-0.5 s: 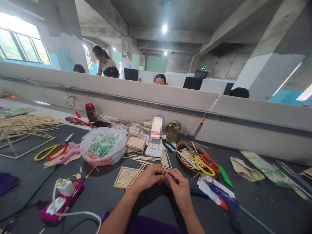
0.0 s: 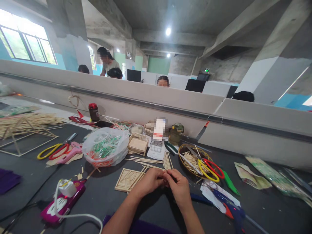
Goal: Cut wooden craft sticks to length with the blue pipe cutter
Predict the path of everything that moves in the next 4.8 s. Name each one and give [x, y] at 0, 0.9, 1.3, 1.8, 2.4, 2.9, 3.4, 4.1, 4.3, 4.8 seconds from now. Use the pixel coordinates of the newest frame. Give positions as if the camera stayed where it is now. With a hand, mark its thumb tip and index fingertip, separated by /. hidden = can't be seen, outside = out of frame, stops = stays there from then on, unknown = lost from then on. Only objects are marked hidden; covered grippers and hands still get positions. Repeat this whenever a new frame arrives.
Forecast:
small bunch of wooden sticks: [165, 173] [156, 168] [168, 169] [169, 171] [166, 173] [166, 173] [168, 182] [169, 185] [168, 176] [170, 157]
left hand: [167, 182]/[169, 187] [145, 168]/[143, 171] [167, 167]/[165, 168] [172, 178]/[174, 169] [167, 182]/[169, 161] [168, 181]/[167, 159] [172, 185]/[167, 164] [163, 191]/[170, 175] [154, 178]/[160, 171] [146, 164]/[147, 159]
right hand: [165, 173]/[162, 174] [168, 174]/[164, 178] [171, 174]/[168, 175] [170, 173]/[166, 172] [168, 174]/[165, 176] [168, 174]/[165, 177] [171, 172]/[170, 178] [175, 180]/[173, 179] [180, 175]/[179, 174] [174, 160]/[171, 161]

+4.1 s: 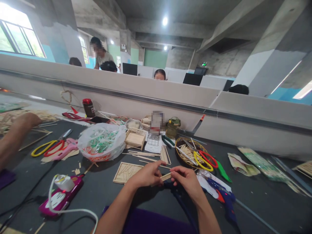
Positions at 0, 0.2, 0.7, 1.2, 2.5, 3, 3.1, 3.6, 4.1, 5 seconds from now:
small bunch of wooden sticks: [166, 176] [165, 168] [167, 151] [163, 153] hidden hidden hidden hidden hidden hidden
long thin wooden sticks: [144, 156] [144, 156] [144, 156] [146, 160] [134, 155] stops
left hand: [160, 183]/[167, 167] [152, 171]/[157, 164] [143, 158]/[145, 153] [134, 157]/[140, 152] [157, 161]/[162, 162] [156, 161]/[162, 161] [156, 161]/[163, 161] [153, 157]/[157, 152] [141, 150]/[137, 147] [151, 155]/[151, 151]
right hand: [172, 172]/[170, 171] [177, 166]/[175, 166] [170, 154]/[168, 154] [164, 159]/[164, 161] [149, 160]/[146, 160] unknown

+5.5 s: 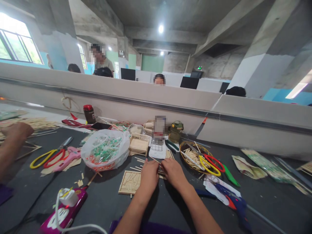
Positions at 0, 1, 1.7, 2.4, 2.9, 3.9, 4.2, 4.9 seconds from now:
long thin wooden sticks: [160, 170] [154, 170] [145, 167] stops
few wooden craft sticks: hidden [144, 160] [168, 170] [171, 169] [172, 170] [182, 184] [170, 186] [169, 174]
left hand: [156, 169]/[161, 166] [143, 152]/[142, 154] [171, 168]/[169, 166] [172, 175]/[174, 160] [170, 177]/[173, 161] [165, 166]/[170, 166] [169, 169]/[171, 169] [173, 179]/[174, 172]
right hand: [162, 167]/[162, 168] [165, 168]/[164, 170] [171, 166]/[169, 169] [173, 169]/[170, 173] [174, 169]/[172, 174] [175, 170]/[171, 174] [170, 173]/[169, 177] [170, 168]/[169, 171]

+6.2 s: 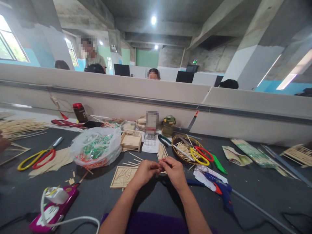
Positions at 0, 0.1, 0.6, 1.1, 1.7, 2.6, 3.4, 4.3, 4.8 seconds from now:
blue pipe cutter: [191, 182] [191, 182] [191, 182] [191, 182] [191, 182] [177, 183] [173, 165] [177, 166] [174, 168]
few wooden craft sticks: [161, 166] [161, 166] [161, 166] [161, 172] [164, 160] [155, 162] [157, 154] [160, 157] [157, 160]
left hand: [159, 172]/[162, 173] [159, 172]/[162, 173] [161, 172]/[161, 175] [162, 170]/[164, 176] [164, 165]/[162, 169] [158, 159]/[157, 163] [159, 157]/[157, 160] [161, 161]/[159, 164] [158, 161]/[156, 167]
right hand: [160, 162]/[158, 165] [160, 162]/[158, 166] [160, 161]/[159, 166] [163, 160]/[162, 163] [163, 158]/[162, 161] [189, 197]/[181, 177] [177, 183]/[172, 163] [176, 184]/[169, 163] [172, 185]/[165, 168]

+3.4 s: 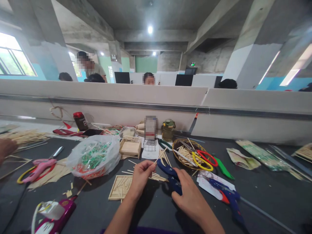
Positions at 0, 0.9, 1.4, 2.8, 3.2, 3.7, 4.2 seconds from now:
blue pipe cutter: [170, 174] [171, 176] [169, 178] [163, 179] [163, 178] [167, 176] [182, 171]
few wooden craft sticks: [156, 161] [158, 165] [156, 167] [153, 169] [154, 169] [155, 166] [149, 163]
left hand: [157, 165]/[156, 168] [160, 168]/[158, 173] [157, 169]/[155, 175] [154, 170]/[152, 177] [154, 173]/[154, 172] [153, 169]/[154, 172] [148, 164]/[151, 163]
right hand: [177, 193]/[172, 170] [176, 195]/[169, 171] [173, 195]/[165, 177] [163, 184]/[165, 188] [163, 184]/[165, 188] [167, 181]/[167, 188] [178, 173]/[178, 182]

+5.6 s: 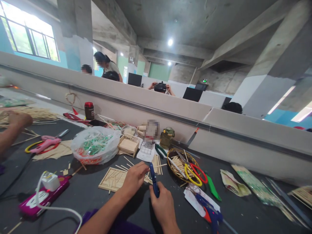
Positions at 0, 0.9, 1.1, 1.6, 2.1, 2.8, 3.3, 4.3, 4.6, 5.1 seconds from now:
left hand: [148, 169]/[149, 174] [148, 171]/[143, 177] [147, 171]/[145, 177] [148, 171]/[145, 177] [149, 171]/[144, 177] [149, 170]/[145, 175] [149, 171]/[146, 178] stops

